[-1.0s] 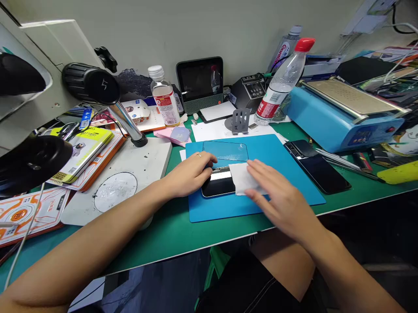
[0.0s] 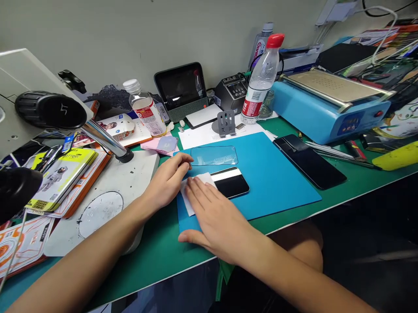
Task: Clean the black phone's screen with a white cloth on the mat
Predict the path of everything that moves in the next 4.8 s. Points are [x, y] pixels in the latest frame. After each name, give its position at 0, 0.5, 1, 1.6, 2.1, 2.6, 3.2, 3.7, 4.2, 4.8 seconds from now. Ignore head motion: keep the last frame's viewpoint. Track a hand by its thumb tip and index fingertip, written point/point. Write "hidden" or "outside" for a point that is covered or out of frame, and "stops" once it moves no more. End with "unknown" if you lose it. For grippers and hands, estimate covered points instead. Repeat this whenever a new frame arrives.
white cleaning cloth: [199, 192] [232, 179] [214, 177] [222, 189] [242, 189] [201, 196] [203, 198] [204, 197] [209, 197] [206, 198]
left hand: [188, 162]/[193, 163] [189, 166]/[195, 166] [181, 167]/[193, 158] stops
right hand: [175, 238]/[184, 186] [217, 212]/[221, 173] [180, 214]/[202, 169] [207, 239]/[208, 188] [223, 232]/[231, 184] [177, 262]/[186, 197] [193, 243]/[189, 201] [196, 231]/[190, 201] [203, 234]/[195, 205] [197, 233]/[193, 204]

